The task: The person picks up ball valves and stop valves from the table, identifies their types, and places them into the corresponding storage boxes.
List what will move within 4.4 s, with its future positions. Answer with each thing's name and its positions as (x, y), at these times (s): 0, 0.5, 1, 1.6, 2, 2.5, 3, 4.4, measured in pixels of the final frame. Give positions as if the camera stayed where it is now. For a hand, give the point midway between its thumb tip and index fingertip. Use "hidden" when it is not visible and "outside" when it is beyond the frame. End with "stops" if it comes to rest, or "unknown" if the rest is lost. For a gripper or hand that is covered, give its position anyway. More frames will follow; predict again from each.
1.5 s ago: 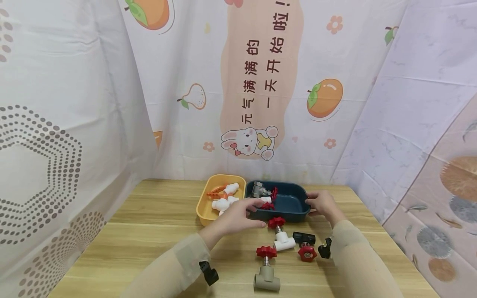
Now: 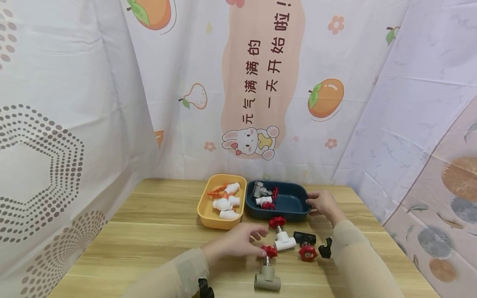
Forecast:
beige stop valve with red handwheel: (268, 270) (267, 270) (267, 270) (268, 270) (268, 270) (267, 268) (267, 260) (263, 240)
left hand: (267, 246) (267, 253) (269, 256) (269, 257) (269, 257) (268, 256) (267, 246) (262, 226)

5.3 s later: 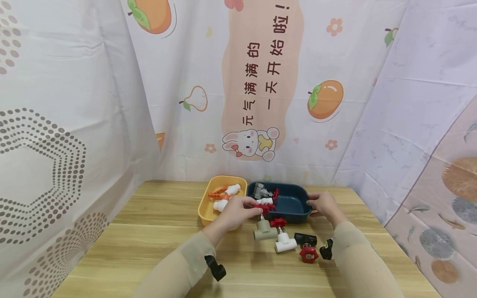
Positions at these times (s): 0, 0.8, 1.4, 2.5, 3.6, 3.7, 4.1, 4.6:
beige stop valve with red handwheel: (263, 223) (262, 207) (262, 197) (264, 189) (276, 200) stops
left hand: (261, 211) (257, 195) (255, 186) (257, 181) stops

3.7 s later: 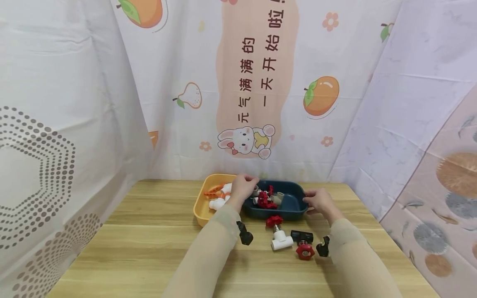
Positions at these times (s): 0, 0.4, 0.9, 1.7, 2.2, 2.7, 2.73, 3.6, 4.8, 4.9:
left hand: (255, 180) (255, 181) (257, 181) (259, 177) (263, 179) (267, 184) (267, 185) (271, 202) (276, 227) (276, 229)

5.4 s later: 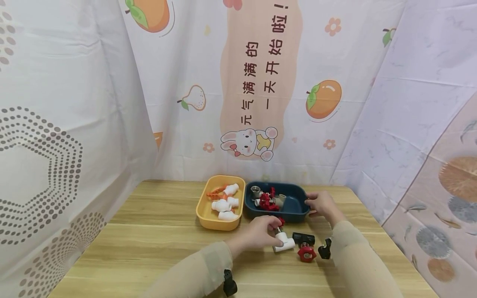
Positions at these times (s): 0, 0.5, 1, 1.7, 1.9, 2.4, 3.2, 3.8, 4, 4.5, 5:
white stop valve with red handwheel: (281, 236) (281, 236) (281, 236) (283, 235) (282, 235) (282, 235) (281, 232) (279, 223) (279, 219) (272, 208) (263, 203)
left hand: (283, 238) (283, 241) (284, 245) (285, 246) (285, 246) (283, 246) (283, 243) (281, 234) (280, 230) (272, 217) (265, 211)

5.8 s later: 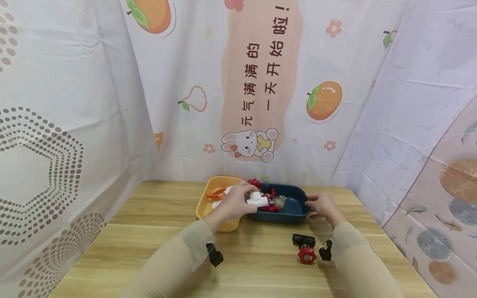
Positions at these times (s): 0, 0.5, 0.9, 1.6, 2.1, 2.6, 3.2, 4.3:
white stop valve with red handwheel: (256, 195) (255, 186) (257, 181) (264, 182) (270, 185) (275, 193) stops
left hand: (257, 202) (257, 192) (259, 186) (267, 186) (273, 190) stops

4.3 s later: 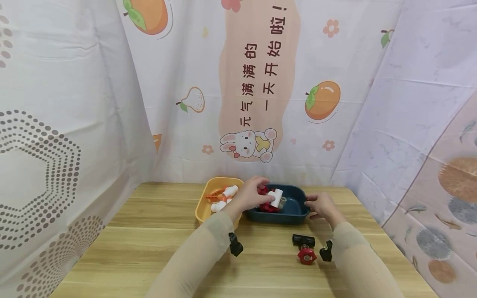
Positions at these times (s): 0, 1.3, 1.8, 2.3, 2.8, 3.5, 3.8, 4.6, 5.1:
left hand: (272, 191) (285, 217) (293, 228) (295, 236) (297, 240) (302, 246) (303, 248) (303, 249) (300, 247)

